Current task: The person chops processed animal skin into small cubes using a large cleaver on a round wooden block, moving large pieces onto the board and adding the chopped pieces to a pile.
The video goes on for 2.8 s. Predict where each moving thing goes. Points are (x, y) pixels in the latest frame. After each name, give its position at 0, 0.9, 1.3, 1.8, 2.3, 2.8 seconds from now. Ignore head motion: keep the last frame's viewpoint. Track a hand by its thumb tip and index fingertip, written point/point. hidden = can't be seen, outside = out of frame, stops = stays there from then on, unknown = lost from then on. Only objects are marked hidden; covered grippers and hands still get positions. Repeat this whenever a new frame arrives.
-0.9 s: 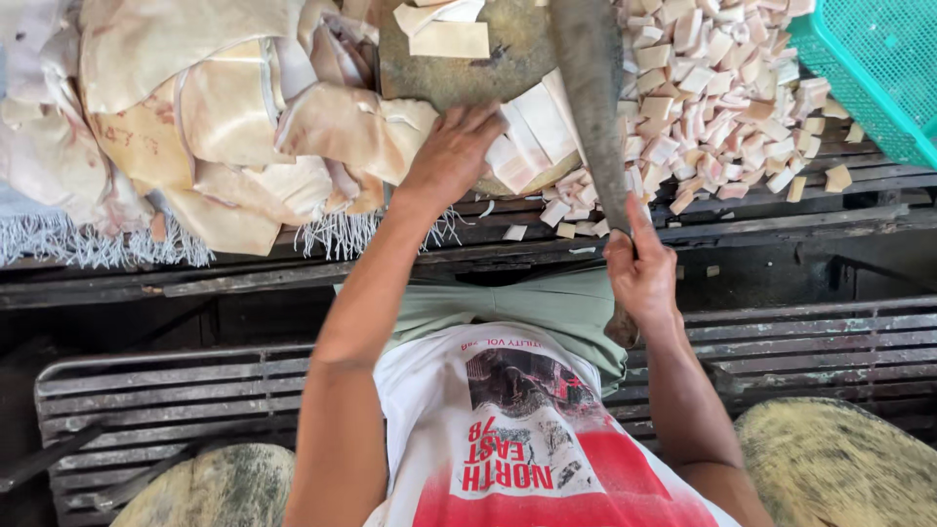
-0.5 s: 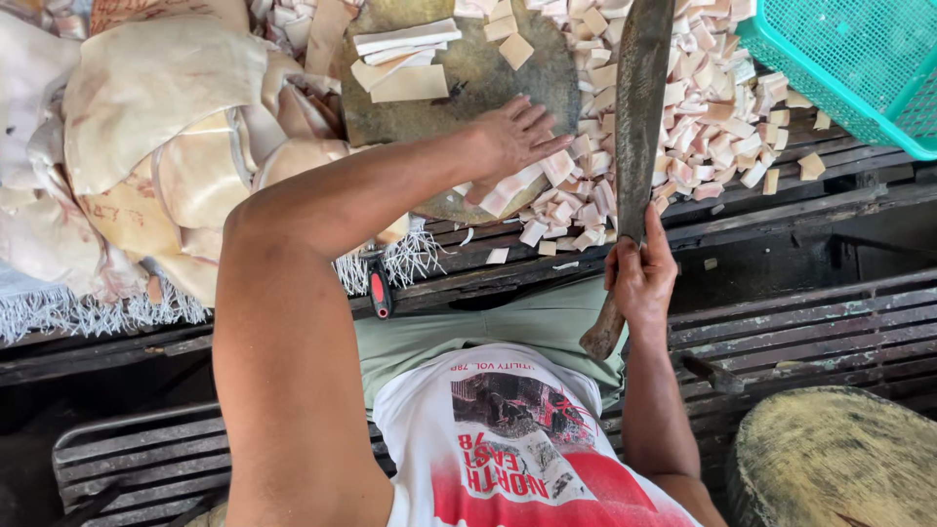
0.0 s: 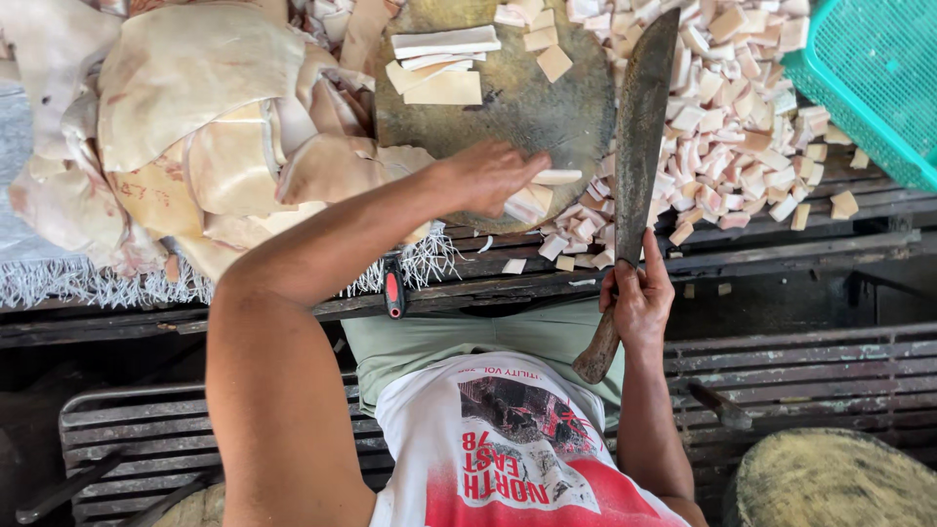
large cleaver: (634, 190) (590, 174) (599, 175) (601, 180) (589, 172) (583, 172)
bunch of cut skin strips: (536, 195) (455, 93) (466, 130) stops
pinkish skin strip: hidden (471, 37) (481, 59) (532, 184) stops
left hand: (493, 190)/(538, 157) (454, 60)/(438, 23) (470, 84)/(466, 69) (514, 197)/(508, 170) (498, 208)/(500, 179) (509, 200)/(512, 176)
right hand: (623, 264)/(649, 228) (590, 248)/(610, 207) (595, 250)/(618, 208) (615, 280)/(634, 243) (614, 285)/(623, 246) (613, 281)/(621, 244)

